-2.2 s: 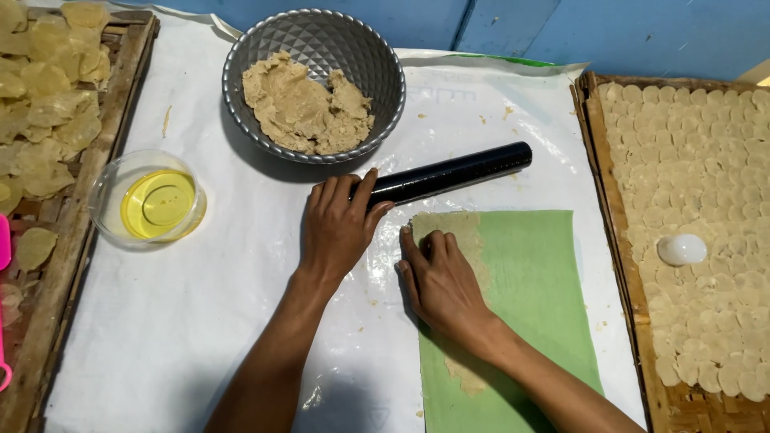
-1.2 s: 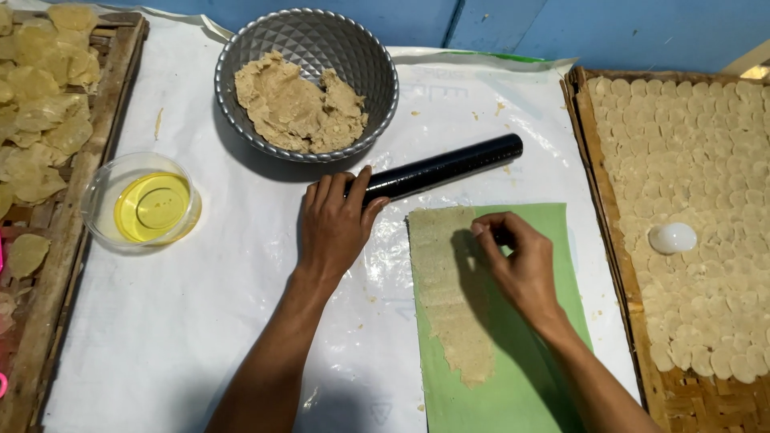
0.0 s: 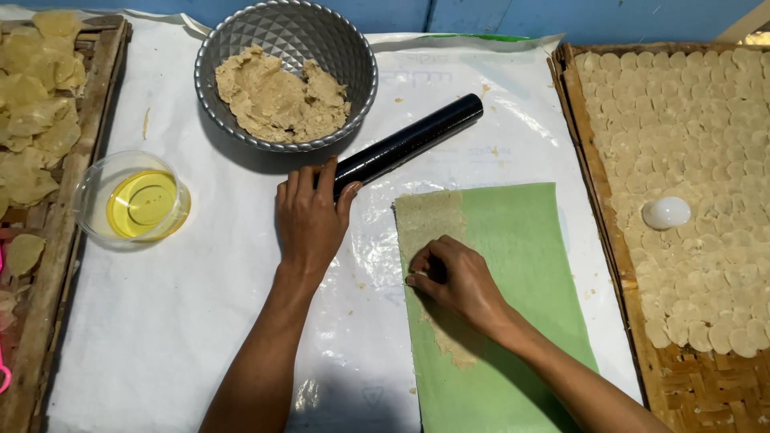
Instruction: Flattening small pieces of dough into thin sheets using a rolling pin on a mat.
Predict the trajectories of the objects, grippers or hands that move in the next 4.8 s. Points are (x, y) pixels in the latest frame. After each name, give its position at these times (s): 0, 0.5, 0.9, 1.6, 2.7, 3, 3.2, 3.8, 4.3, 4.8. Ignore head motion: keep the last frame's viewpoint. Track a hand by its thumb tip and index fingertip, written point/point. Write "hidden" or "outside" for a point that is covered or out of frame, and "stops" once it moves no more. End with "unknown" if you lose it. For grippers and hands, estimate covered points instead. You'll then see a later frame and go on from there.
black rolling pin: (392, 150) (395, 143) (416, 219) (426, 253) (434, 290) (428, 251) stops
left hand: (359, 185)/(332, 162) (349, 197)/(327, 165) (358, 272)/(337, 234) (379, 258)/(349, 212) (393, 315)/(374, 286) (386, 269)/(372, 240) (389, 259)/(370, 233) (379, 253)/(371, 237) stops
right hand: (414, 283)/(417, 272) (410, 278)/(413, 275) (424, 288)/(412, 270) (428, 230)/(428, 187) (468, 293)/(466, 272) (426, 235)/(422, 214) (357, 133)/(354, 115) (315, 83)/(322, 87) (283, 90)/(310, 80) (305, 74)/(324, 59)

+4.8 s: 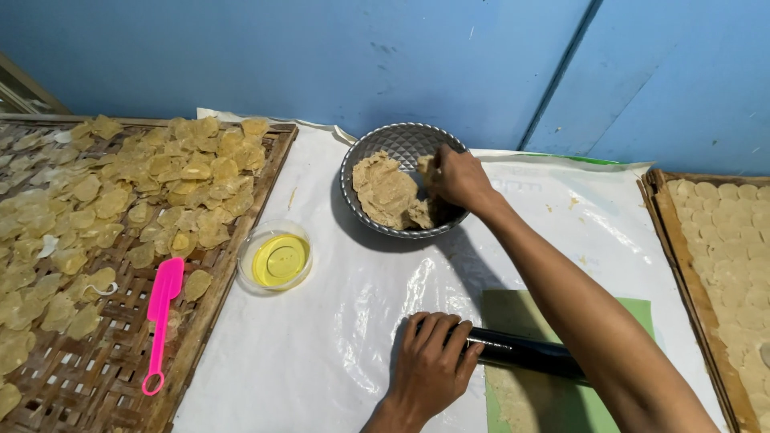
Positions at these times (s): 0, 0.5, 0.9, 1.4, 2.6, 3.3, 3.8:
black rolling pin: (527, 354) (526, 354) (529, 350) (525, 337) (563, 296) (575, 330) (575, 340)
small piece of dough: (431, 176) (407, 211) (481, 226) (623, 255) (593, 347) stops
left hand: (477, 344)/(470, 328) (477, 344)/(470, 330) (491, 355)/(475, 322) (470, 353)/(463, 316) (517, 332)/(494, 295) (527, 352)/(513, 312) (540, 349)/(533, 308)
right hand: (424, 180)/(441, 169) (408, 223)/(421, 228) (403, 210)/(419, 215) (623, 257)/(610, 244) (616, 341)/(615, 327) (611, 384)/(602, 363) (605, 313)/(597, 282)

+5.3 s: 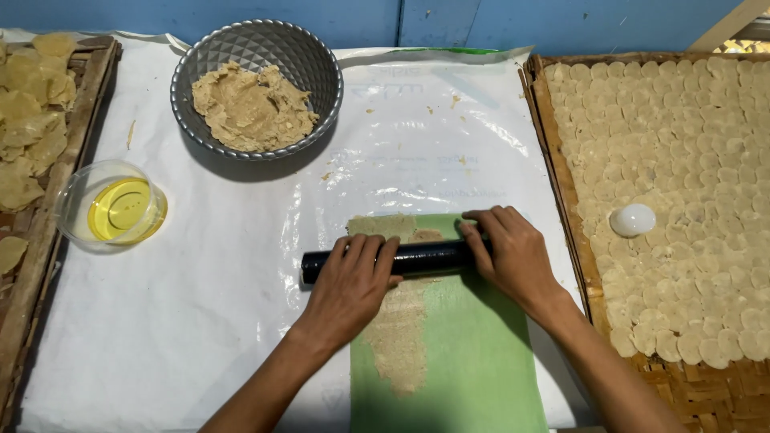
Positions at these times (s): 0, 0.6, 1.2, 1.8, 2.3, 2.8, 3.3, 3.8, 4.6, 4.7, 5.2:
black rolling pin: (416, 259) (411, 233) (417, 249) (418, 267) (426, 318) (424, 288) (417, 239) (416, 250) (420, 223) (420, 224) (420, 253)
left hand: (398, 273)/(394, 239) (407, 235)/(381, 191) (408, 264)/(385, 222) (407, 269)/(377, 220) (408, 371)/(395, 329) (397, 307)/(393, 268) (413, 238)/(385, 197) (409, 268)/(386, 221) (390, 239)/(393, 202) (391, 238)/(395, 203) (393, 269)/(391, 237)
right hand: (465, 227)/(466, 218) (445, 204)/(452, 169) (458, 227)/(464, 191) (456, 248)/(468, 205) (481, 361)/(484, 325) (465, 269)/(468, 249) (437, 220)/(436, 193) (435, 253)/(436, 210) (446, 170)/(449, 146) (453, 176)/(450, 154) (454, 253)/(453, 221)

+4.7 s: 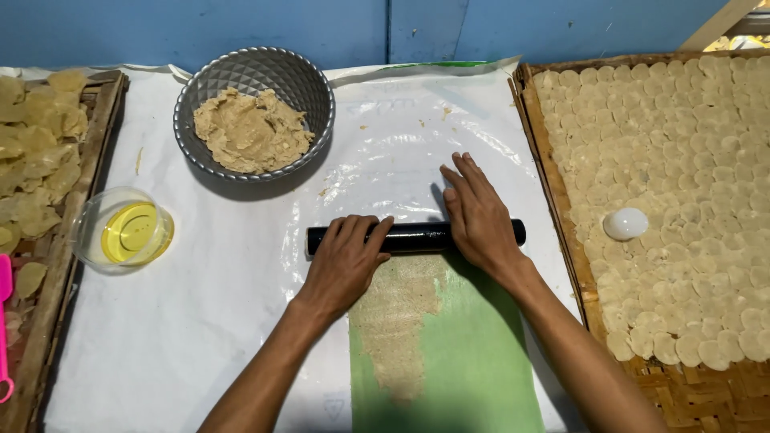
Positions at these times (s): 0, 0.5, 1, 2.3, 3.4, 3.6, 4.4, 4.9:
black rolling pin: (416, 237) (417, 266) (413, 228) (432, 180) (424, 213) (417, 210) (377, 193) (388, 180)
small piece of dough: hidden hidden hidden (435, 195) (429, 240) (417, 252) (435, 241) (448, 228)
left hand: (388, 252)/(391, 217) (391, 282)/(388, 251) (395, 207)/(377, 181) (388, 233)/(396, 230) (400, 281)/(404, 255) (396, 280)/(397, 252) (358, 270)/(353, 239) (367, 258)/(359, 224)
right hand: (446, 189)/(442, 168) (450, 264)/(448, 233) (427, 190)/(429, 165) (452, 204)/(456, 177) (435, 244)/(434, 225) (421, 267)/(420, 236) (444, 251)/(440, 236) (443, 347)/(410, 270)

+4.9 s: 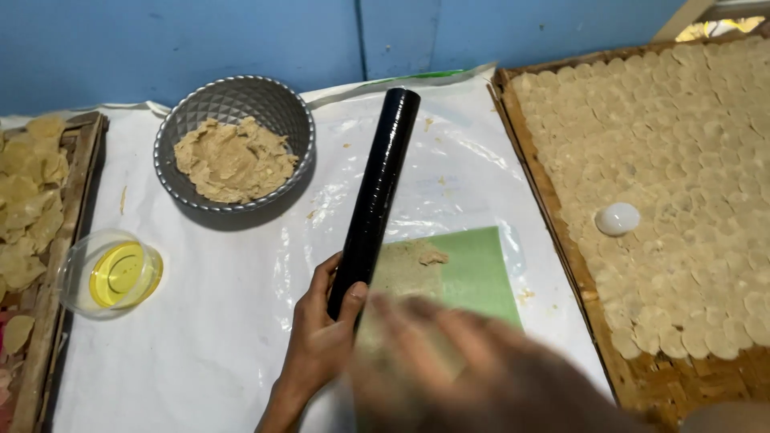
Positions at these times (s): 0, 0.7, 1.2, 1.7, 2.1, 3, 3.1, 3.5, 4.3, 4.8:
black rolling pin: (373, 207) (415, 241) (414, 259) (417, 278) (418, 294) (416, 274) (418, 289) (413, 268) (410, 214) (411, 200)
left hand: (358, 288)/(348, 253) (355, 296)/(340, 249) (369, 277)/(375, 242) (382, 329)/(377, 282) (396, 309)/(391, 276) (407, 292)/(380, 246) (410, 320)/(386, 271) (404, 263)/(376, 228) (381, 221)/(378, 197) (378, 193)/(365, 202)
right hand: (438, 380)/(398, 304) (363, 308)/(343, 275) (438, 226)/(443, 203) (447, 283)/(453, 233) (453, 293)/(451, 256) (439, 272)/(439, 228) (447, 300)/(444, 253) (433, 250)/(433, 212) (461, 141)/(448, 138) (426, 213)/(421, 204)

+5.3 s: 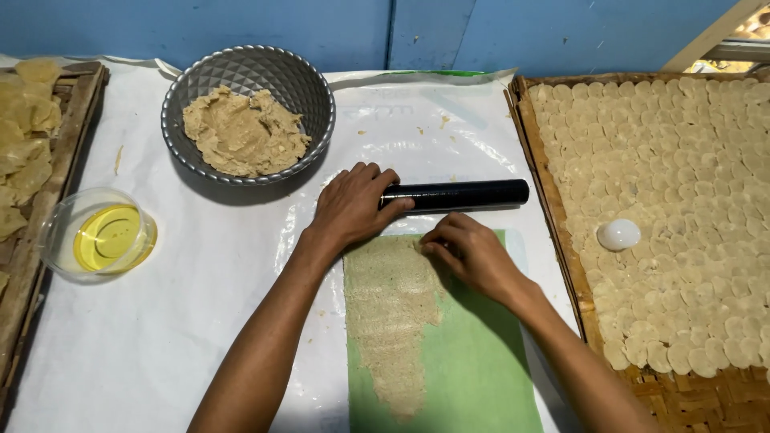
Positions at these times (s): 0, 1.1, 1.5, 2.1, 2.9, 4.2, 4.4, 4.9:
black rolling pin: (428, 197) (408, 236) (412, 239) (408, 210) (410, 197) (422, 207) (423, 253) (427, 267)
left hand: (405, 205)/(390, 193) (398, 224)/(371, 195) (403, 235)/(376, 199) (380, 213)/(373, 193) (376, 183)/(365, 193) (396, 236)/(381, 205) (409, 273)/(399, 237) (420, 321)/(403, 264)
right hand: (432, 247)/(430, 244) (427, 210)/(430, 187) (431, 221)/(432, 189) (446, 155)/(437, 145) (424, 208)/(411, 196) (502, 258)/(489, 246) (497, 235)/(492, 219) (476, 272)/(483, 224)

